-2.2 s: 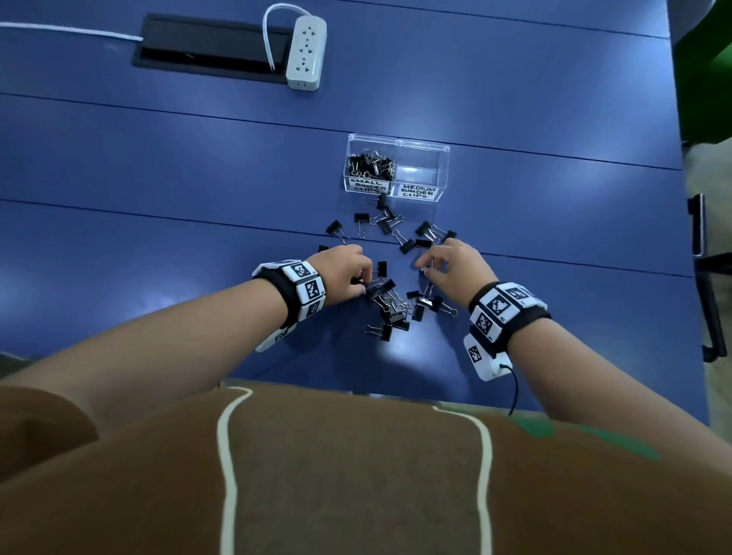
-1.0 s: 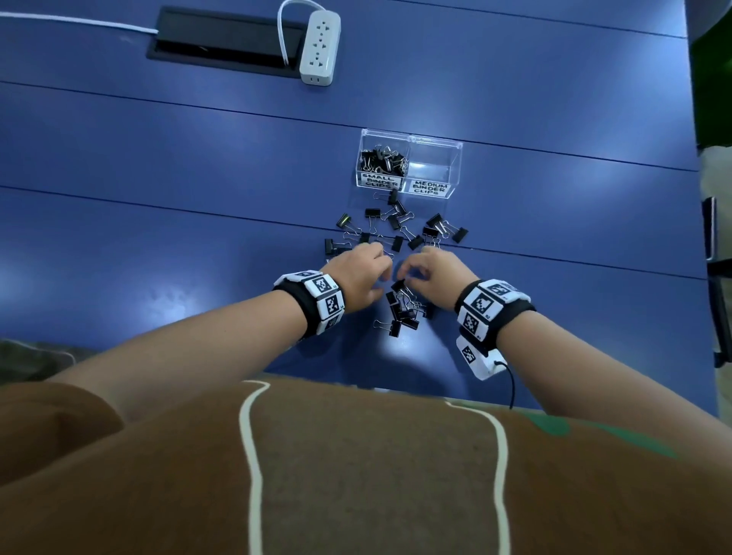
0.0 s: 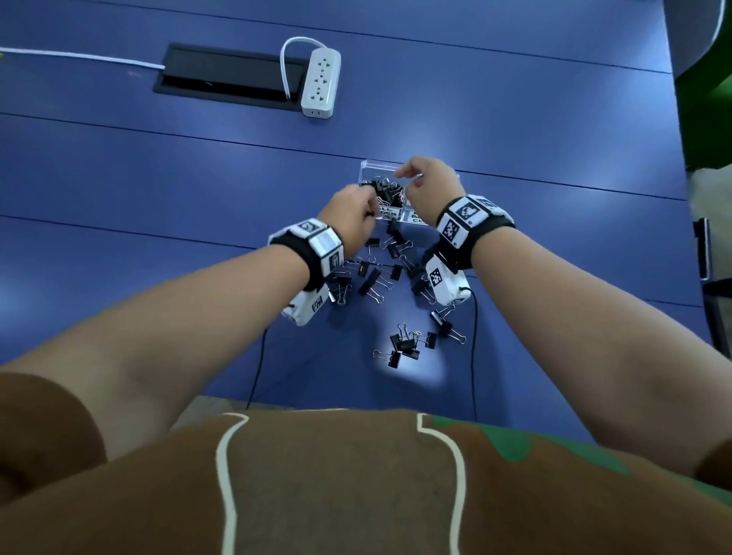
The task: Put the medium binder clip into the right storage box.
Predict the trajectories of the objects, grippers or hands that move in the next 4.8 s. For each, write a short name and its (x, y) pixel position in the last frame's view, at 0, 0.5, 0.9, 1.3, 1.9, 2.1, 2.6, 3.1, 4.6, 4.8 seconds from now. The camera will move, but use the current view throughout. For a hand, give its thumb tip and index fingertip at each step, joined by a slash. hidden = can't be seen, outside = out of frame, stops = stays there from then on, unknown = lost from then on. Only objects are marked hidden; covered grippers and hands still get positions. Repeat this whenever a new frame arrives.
black binder clip: hidden hidden hidden hidden hidden hidden (436, 280) (415, 268) (431, 191) (430, 209)
black binder clip: (392, 359) (392, 359) (392, 359) (392, 359) (393, 354) (393, 352) (380, 328) stops
left hand: (366, 216)/(374, 213) (397, 212)/(403, 194) (408, 356)/(405, 331) (401, 312)/(400, 308) (404, 353)/(400, 331) (394, 362)/(392, 337) (351, 294)/(344, 272) (334, 289)/(335, 280) (343, 282)/(350, 273) (346, 283)/(350, 274)
right hand: (421, 184)/(399, 179) (456, 323)/(447, 320) (443, 316)/(440, 305) (435, 322)/(434, 310) (424, 329)/(419, 321) (456, 307)/(450, 296) (456, 290)/(452, 278) (416, 273)/(415, 267) (434, 190)/(434, 177) (450, 210)/(443, 211)

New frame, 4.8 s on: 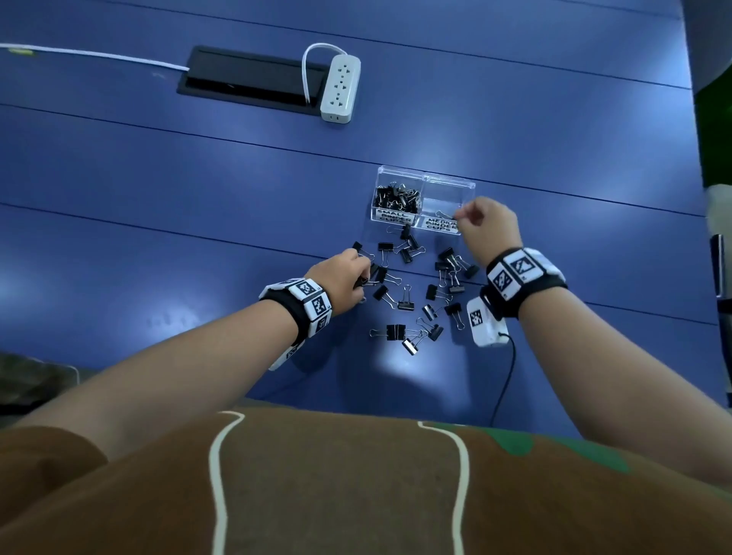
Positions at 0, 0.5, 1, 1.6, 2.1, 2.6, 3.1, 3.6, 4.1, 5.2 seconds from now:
black binder clip: (361, 281) (407, 231) hidden hidden hidden hidden hidden hidden hidden hidden
black binder clip: (446, 255) (443, 269) (487, 217) hidden hidden hidden hidden hidden hidden hidden
black binder clip: (469, 271) (469, 271) (469, 271) (469, 271) (469, 271) (471, 274) (468, 206) (457, 210) hidden hidden
black binder clip: (407, 255) (407, 255) (407, 255) (407, 255) (407, 255) (417, 268) (426, 247) (437, 224) (448, 199) hidden
black binder clip: hidden hidden hidden hidden (453, 303) (453, 303) (453, 303) (455, 292) (453, 284) hidden
left hand: (359, 286)/(363, 278) (413, 239)/(407, 231) (434, 200)/(439, 193) (398, 257)/(417, 234) (398, 259)/(412, 242) (418, 280)/(419, 245) (403, 274)/(415, 257) (386, 273)/(409, 259) (441, 191)/(445, 182) (353, 264)/(361, 254)
right hand: (465, 218)/(458, 219) (442, 272)/(439, 266) (475, 216)/(470, 216) (452, 269)/(434, 260) (477, 263)/(472, 263) (474, 281)/(468, 278) (466, 209)/(459, 205) (455, 294)/(448, 285) (451, 288)/(450, 280) (396, 260)/(396, 248)

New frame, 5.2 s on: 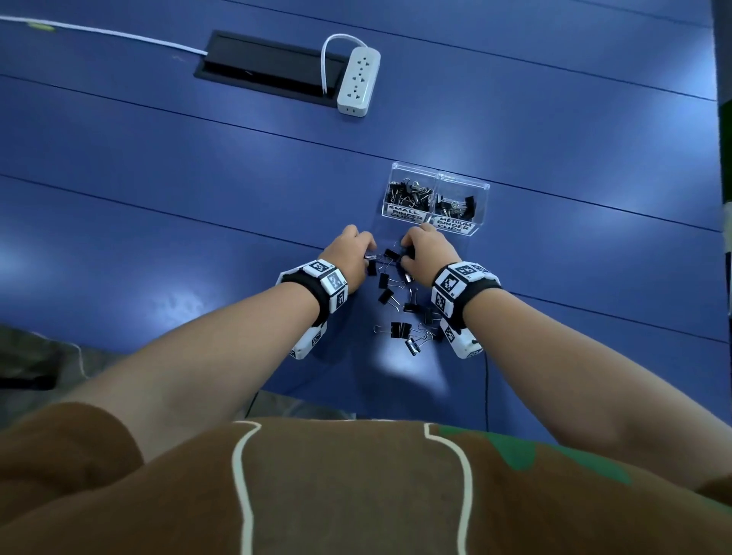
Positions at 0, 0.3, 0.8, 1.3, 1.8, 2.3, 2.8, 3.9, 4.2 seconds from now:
black binder clip: (406, 275) (409, 273) (411, 276) (467, 203) hidden hidden hidden hidden hidden
black binder clip: (372, 267) (372, 265) (377, 269) (398, 236) (470, 204) hidden hidden hidden hidden
black binder clip: (466, 320) (466, 320) (466, 320) (466, 320) (466, 320) (479, 326) (453, 337) (457, 202) hidden
black binder clip: (439, 333) (439, 333) (439, 333) (439, 333) (439, 333) (439, 333) (441, 337) (470, 251) (465, 249)
left hand: (361, 259)/(369, 249) (370, 268)/(375, 252) (377, 274)/(375, 260) (404, 238)/(404, 232) (466, 200)/(465, 196) (450, 286)/(454, 278) (431, 295)/(436, 289) (392, 256)/(401, 252) (396, 287)/(401, 272)
right hand: (405, 257)/(405, 245) (406, 280)/(407, 263) (408, 284)/(410, 274) (465, 202)/(469, 203) (482, 275)/(471, 274) (460, 333)/(460, 315) (444, 339)/(441, 325) (459, 200)/(459, 199) (474, 266)/(469, 254)

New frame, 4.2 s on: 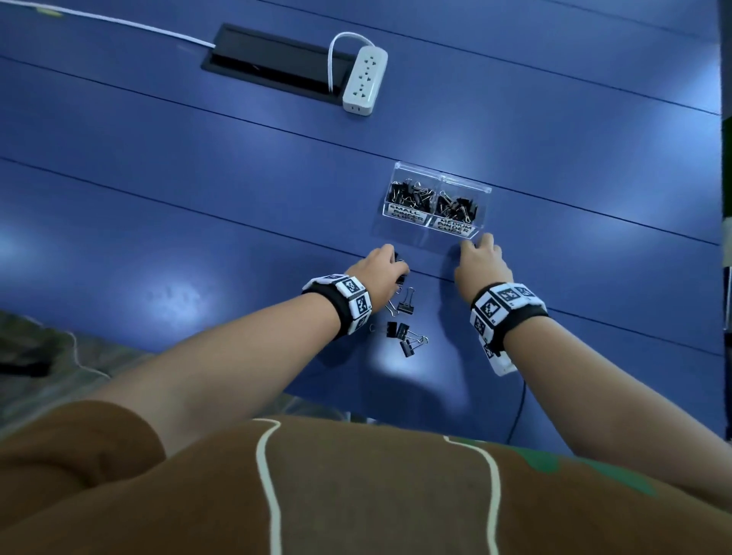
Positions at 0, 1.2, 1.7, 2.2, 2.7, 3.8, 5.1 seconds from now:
black binder clip: (464, 251) (440, 243) hidden hidden hidden hidden hidden
black binder clip: (406, 306) (395, 256) (399, 259) (462, 194) hidden hidden hidden
black binder clip: (391, 328) (391, 328) (391, 328) (404, 313) (485, 205) hidden hidden
black binder clip: hidden (387, 289) (387, 289) (387, 289) (387, 289) (369, 286) (391, 281)
black binder clip: (387, 299) (387, 299) (387, 299) (387, 299) (387, 299) (419, 314) (469, 199)
left hand: (394, 286)/(399, 272) (381, 258)/(387, 250) (394, 248)/(397, 246) (457, 188)/(470, 185) (440, 192)/(454, 194) (368, 292)/(369, 276) (381, 282)/(384, 279)
right hand: (473, 269)/(469, 257) (440, 248)/(440, 245) (429, 254)/(423, 250) (408, 311)/(402, 309) (483, 212)/(481, 204) (415, 318)/(418, 313) (468, 192)/(473, 189)

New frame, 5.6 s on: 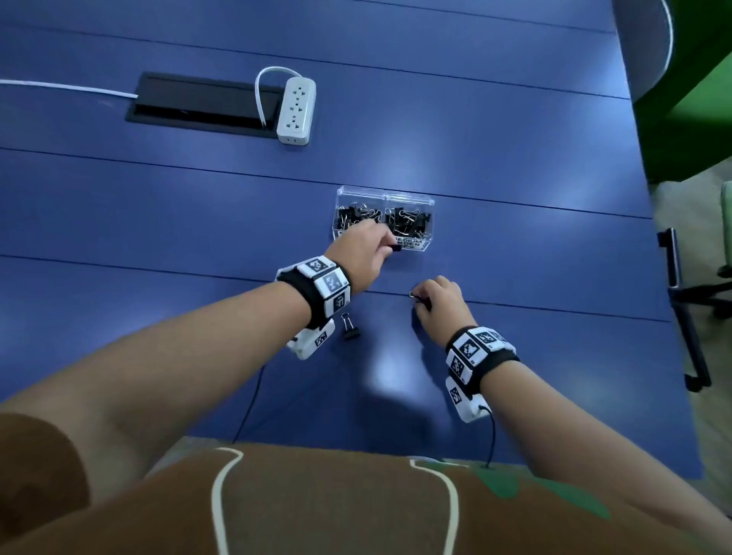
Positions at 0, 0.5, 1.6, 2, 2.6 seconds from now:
black binder clip: (395, 246) (403, 221) hidden hidden hidden
black binder clip: (421, 300) (432, 213) hidden hidden hidden
black binder clip: (350, 331) (350, 331) (414, 223) hidden hidden
left hand: (386, 246)/(389, 243) (397, 228)/(398, 226) (407, 229)/(408, 219) (354, 177)/(348, 188) (341, 207)/(340, 187)
right hand: (423, 303)/(417, 297) (426, 212)/(430, 211) (437, 204)/(435, 209) (435, 190)/(437, 217) (424, 220)/(426, 207)

